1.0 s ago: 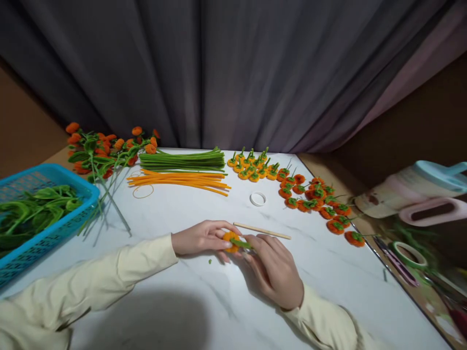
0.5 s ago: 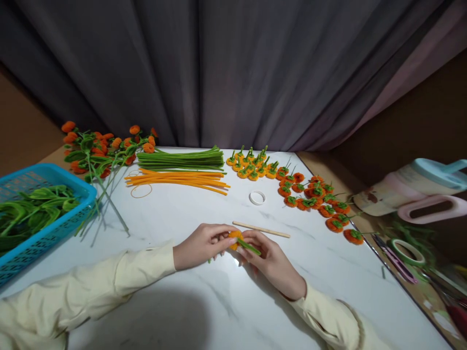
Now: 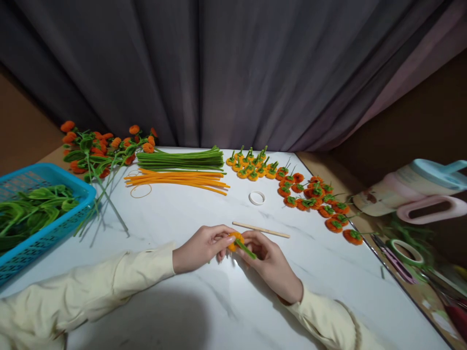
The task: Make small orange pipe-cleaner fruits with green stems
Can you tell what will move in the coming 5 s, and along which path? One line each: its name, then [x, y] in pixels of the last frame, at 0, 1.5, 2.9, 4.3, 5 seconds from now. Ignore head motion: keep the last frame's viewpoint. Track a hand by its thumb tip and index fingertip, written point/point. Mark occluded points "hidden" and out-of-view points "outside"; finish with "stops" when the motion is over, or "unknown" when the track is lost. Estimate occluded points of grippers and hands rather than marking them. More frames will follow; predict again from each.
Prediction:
left hand: [235, 238]/[239, 240] [240, 239]/[238, 240] [240, 244]/[247, 243] [237, 233]/[235, 242] [238, 254]/[243, 241]
right hand: [237, 248]/[238, 240] [254, 260]/[234, 252] [253, 253]/[238, 249] [253, 231]/[253, 240] [244, 249]/[240, 248]

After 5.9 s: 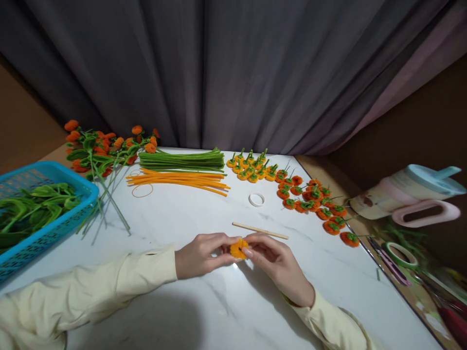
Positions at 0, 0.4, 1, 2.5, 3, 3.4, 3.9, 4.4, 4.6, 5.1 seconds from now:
orange pipe-cleaner fruit with green stem: [240, 249] [240, 250] [240, 251] [239, 254] [241, 249] [246, 239] [237, 241] [234, 248] stops
left hand: [235, 259]/[243, 244] [237, 259]/[242, 244] [235, 260]/[243, 245] [234, 259]/[244, 252] [236, 259]/[244, 241] [234, 227]/[237, 239] [239, 243]/[243, 233] [232, 252]/[241, 241] stops
right hand: [246, 249]/[242, 244] [247, 251]/[241, 245] [251, 259]/[244, 248] [253, 259]/[249, 243] [254, 255]/[254, 239] [259, 250]/[252, 236] [260, 256]/[247, 243] [251, 255]/[236, 252] [247, 248]/[241, 249] [243, 250]/[239, 247]

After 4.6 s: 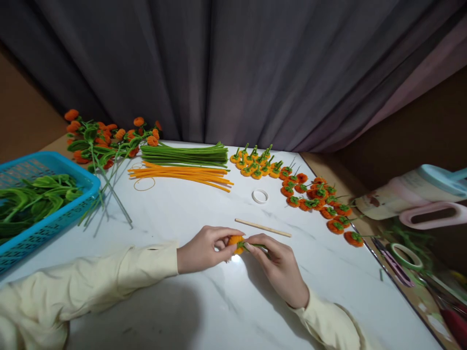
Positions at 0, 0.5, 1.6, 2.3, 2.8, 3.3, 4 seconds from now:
orange pipe-cleaner fruit with green stem: [236, 244] [238, 243] [236, 254] [235, 226] [232, 220] [225, 209] [226, 215]
thin wooden stick: [263, 227] [263, 227] [263, 227] [263, 227] [245, 212] [239, 216] [238, 217]
left hand: [236, 248]/[244, 238] [238, 247]/[246, 237] [241, 242]/[249, 249] [232, 229]/[239, 219] [231, 223]/[234, 211] [228, 212]/[230, 201] [233, 215]/[232, 204]
right hand: [250, 245]/[244, 246] [246, 247]/[242, 244] [254, 249]/[242, 258] [370, 125]/[353, 130] [256, 222]/[250, 222] [238, 220]/[227, 213] [238, 222]/[226, 210]

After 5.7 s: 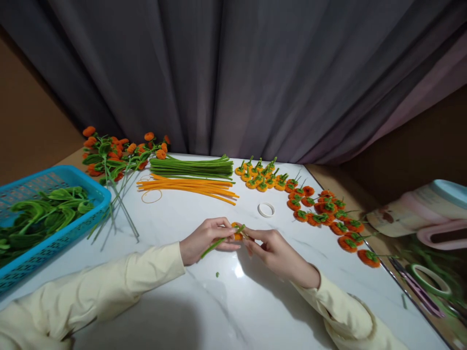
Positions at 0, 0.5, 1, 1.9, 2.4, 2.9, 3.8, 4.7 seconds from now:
orange pipe-cleaner fruit with green stem: [237, 231] [238, 228] [237, 228] [238, 229] [239, 235] [240, 239] [240, 244] [238, 234]
left hand: [238, 230]/[232, 235] [236, 229]/[235, 237] [237, 228]/[234, 228] [239, 230]/[242, 222] [242, 235]/[248, 222] [242, 238]/[247, 223] [243, 242]/[249, 227] [242, 234]/[244, 228]
right hand: [246, 240]/[238, 245] [245, 236]/[234, 227] [246, 232]/[234, 235] [240, 237]/[236, 228] [246, 242]/[248, 244] [247, 243]/[249, 248] [249, 246]/[249, 253] [247, 240]/[241, 235]

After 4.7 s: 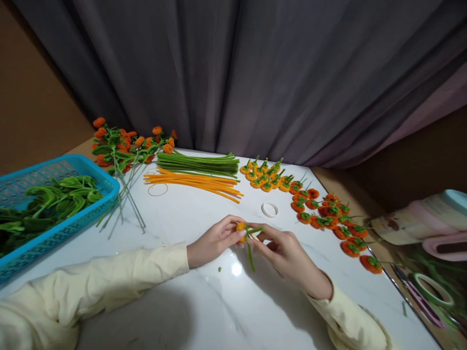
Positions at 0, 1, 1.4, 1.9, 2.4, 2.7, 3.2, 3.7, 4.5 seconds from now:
orange pipe-cleaner fruit with green stem: [243, 231] [245, 252] [246, 253] [250, 254] [248, 253] stops
thin wooden stick: [258, 240] [298, 254] stops
left hand: [248, 231]/[249, 226] [255, 239]/[246, 252] [253, 236]/[246, 259] [252, 251]/[247, 256] [253, 246]/[247, 256] [253, 249]/[248, 258] [249, 246]/[249, 258] [246, 246]/[242, 258] [247, 247]/[244, 254]
right hand: [252, 237]/[246, 233] [259, 259]/[252, 253] [262, 259]/[251, 256] [267, 262]/[254, 256] [264, 258]/[251, 252] [259, 261]/[248, 254] [260, 258]/[252, 257] [263, 257]/[251, 258] [272, 263]/[255, 255]

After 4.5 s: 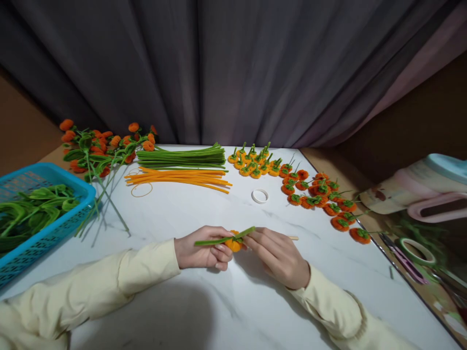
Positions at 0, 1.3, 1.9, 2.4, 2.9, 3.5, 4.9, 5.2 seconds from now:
left hand: [235, 236]/[233, 244] [235, 234]/[239, 244] [235, 232]/[251, 237] [237, 235]/[240, 258] [237, 229]/[246, 250] [236, 227]/[246, 241] [240, 238]/[246, 235] [239, 236]/[245, 234]
right hand: [258, 248]/[241, 243] [252, 242]/[242, 249] [249, 238]/[245, 248] [245, 240]/[243, 253] [249, 237]/[244, 248] [248, 232]/[242, 238] [241, 241]/[239, 250] [245, 241]/[243, 249]

